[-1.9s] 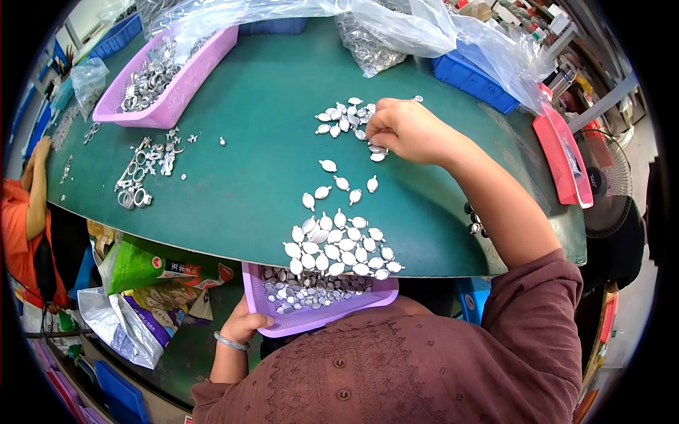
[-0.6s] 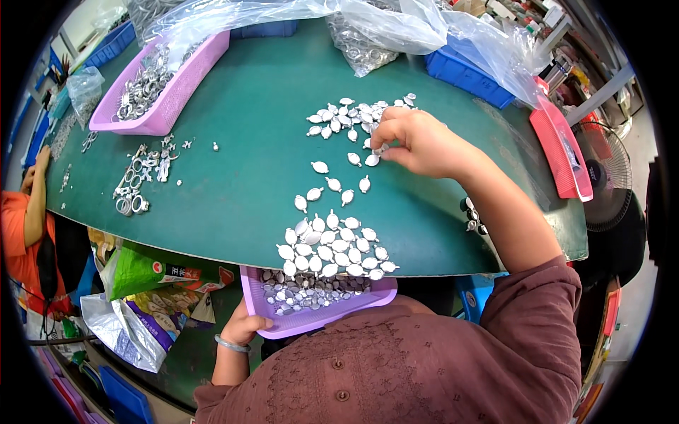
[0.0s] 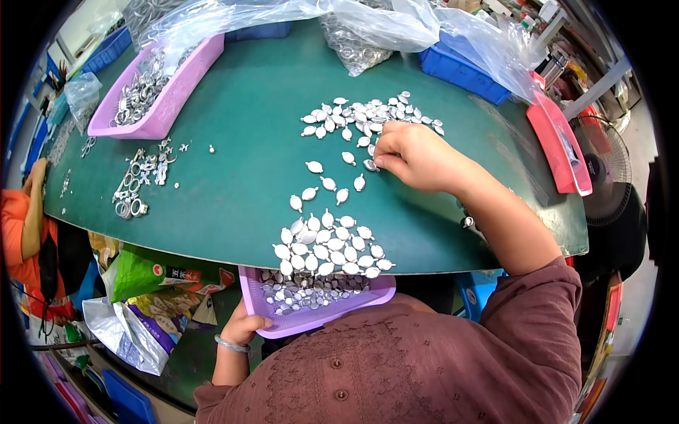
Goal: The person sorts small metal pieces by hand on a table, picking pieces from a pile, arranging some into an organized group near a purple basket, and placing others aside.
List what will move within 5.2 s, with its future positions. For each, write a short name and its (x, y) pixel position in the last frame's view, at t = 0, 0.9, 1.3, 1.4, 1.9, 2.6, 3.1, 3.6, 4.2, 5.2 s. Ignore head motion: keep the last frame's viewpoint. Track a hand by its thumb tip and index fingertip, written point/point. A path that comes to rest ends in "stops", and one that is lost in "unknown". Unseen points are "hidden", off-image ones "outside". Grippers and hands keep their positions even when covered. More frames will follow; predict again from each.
oval silver metal piece: hidden (379, 144) (380, 145) (378, 145) (379, 149) (382, 157) (382, 157) hidden hidden hidden
oval silver metal piece: hidden hidden hidden hidden hidden (361, 129) (367, 145) (366, 152) hidden (419, 178)
right hand: (382, 161)/(382, 159) (393, 160)/(382, 157) (390, 150)/(389, 147) (387, 147)/(388, 143) (385, 151)/(383, 145) (368, 132)/(369, 128) (373, 142)/(371, 140) (374, 153)/(374, 149) (394, 154)/(389, 149) (427, 187)/(423, 181)

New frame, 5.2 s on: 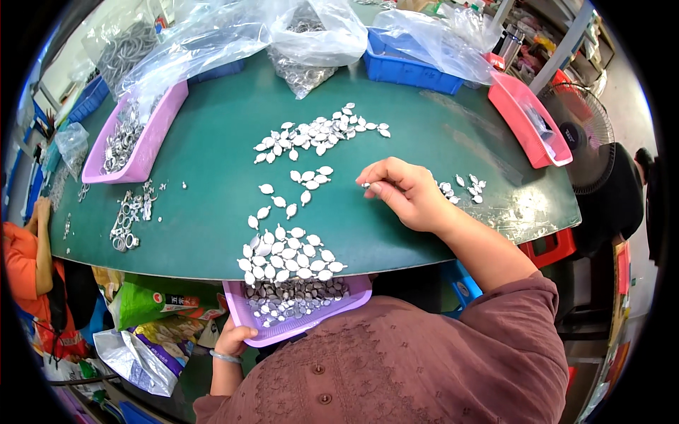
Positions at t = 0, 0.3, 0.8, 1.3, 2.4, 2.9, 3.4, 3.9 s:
oval silver metal piece: (366, 184) (376, 176) (381, 174) (382, 174) (385, 168) (406, 155) (356, 223) hidden
right hand: (376, 191)/(369, 186) (384, 181)/(371, 173) (386, 178)/(378, 168) (387, 178)/(384, 172) (392, 171)/(389, 167) (410, 149)/(399, 150) (363, 216)/(354, 211) (335, 193)/(322, 173)

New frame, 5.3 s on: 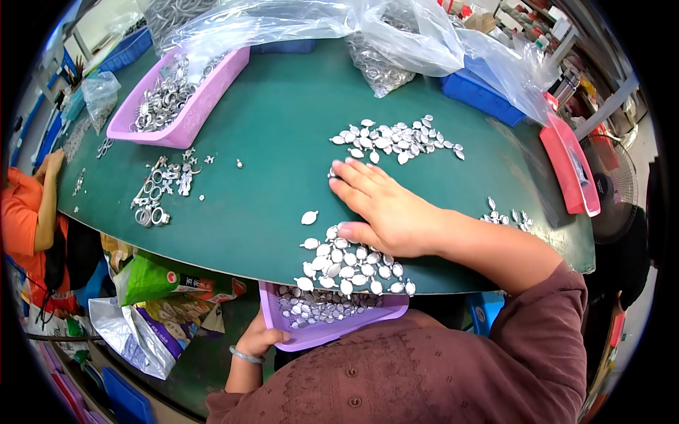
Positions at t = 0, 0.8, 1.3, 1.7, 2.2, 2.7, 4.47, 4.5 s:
oval silver metal piece: hidden (374, 171) (374, 171) (371, 178) (366, 197) stops
right hand: (345, 221)/(339, 173) (370, 176)/(363, 167) (379, 149)/(373, 148) (382, 177)/(379, 169) (377, 150)/(375, 147) (383, 149)/(379, 152) (382, 143)/(376, 141) (383, 144)/(378, 141)

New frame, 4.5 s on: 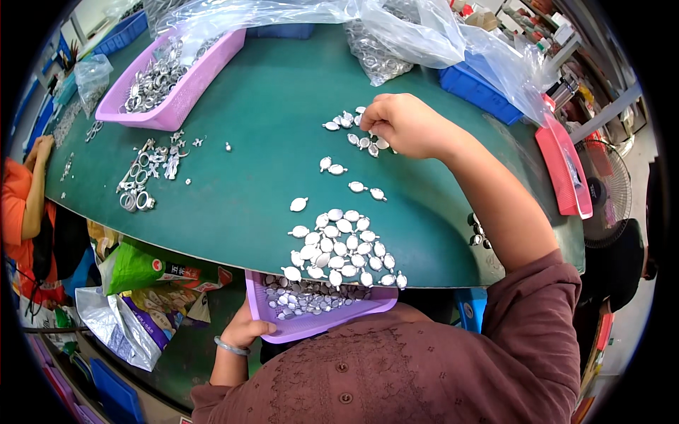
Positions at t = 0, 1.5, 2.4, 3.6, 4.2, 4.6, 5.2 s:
right hand: (375, 133)/(370, 131) (449, 202)/(450, 194) (410, 151)/(407, 152) (357, 136)/(356, 122) (357, 132)/(353, 125) (347, 119)/(341, 118) (337, 128)/(340, 122)

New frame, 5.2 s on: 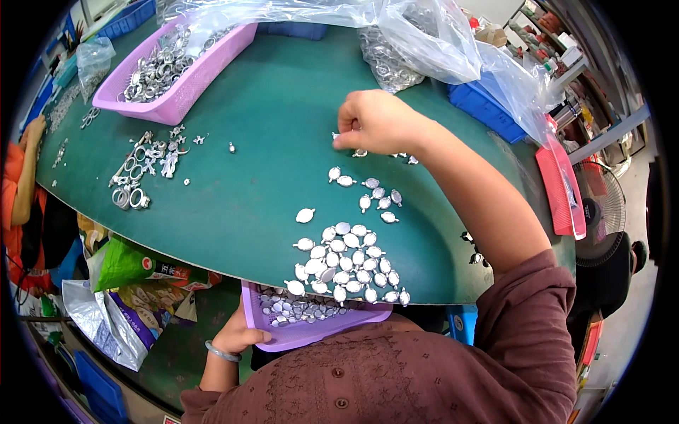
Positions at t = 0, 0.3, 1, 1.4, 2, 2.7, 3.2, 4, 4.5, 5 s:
oval silver metal piece: hidden hidden (362, 125) (359, 132) (353, 139) (353, 139) hidden hidden hidden hidden
right hand: (348, 136)/(351, 130) (349, 136)/(351, 134) (367, 123)/(361, 122) (368, 128)/(364, 124) (381, 130)/(379, 126) (357, 131)/(346, 134) (367, 174)/(343, 171) (372, 220)/(355, 181) (395, 163)/(389, 155) (408, 174)/(408, 172)

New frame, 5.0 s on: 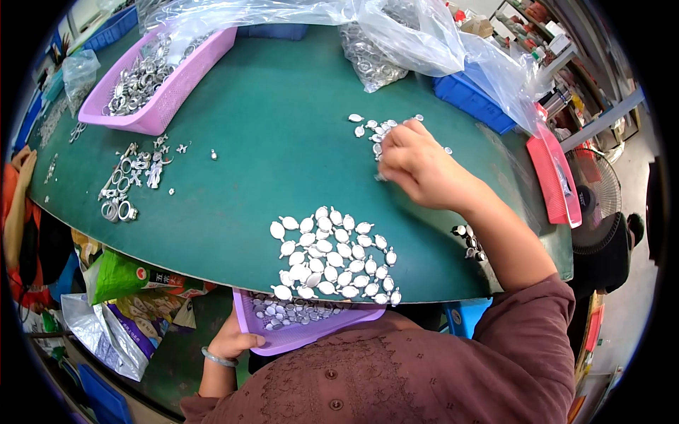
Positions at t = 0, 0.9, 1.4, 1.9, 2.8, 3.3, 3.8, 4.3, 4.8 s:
oval silver metal piece: hidden (409, 167) (406, 173) (397, 177) (397, 177) (397, 177) hidden hidden hidden
right hand: (392, 171)/(392, 169) (417, 167)/(413, 157) (409, 172)/(403, 160) (401, 161)/(399, 155) (412, 160)/(392, 153) (411, 158)/(391, 146) (393, 173)/(384, 164) (390, 167)/(380, 159) (389, 151)/(384, 140)

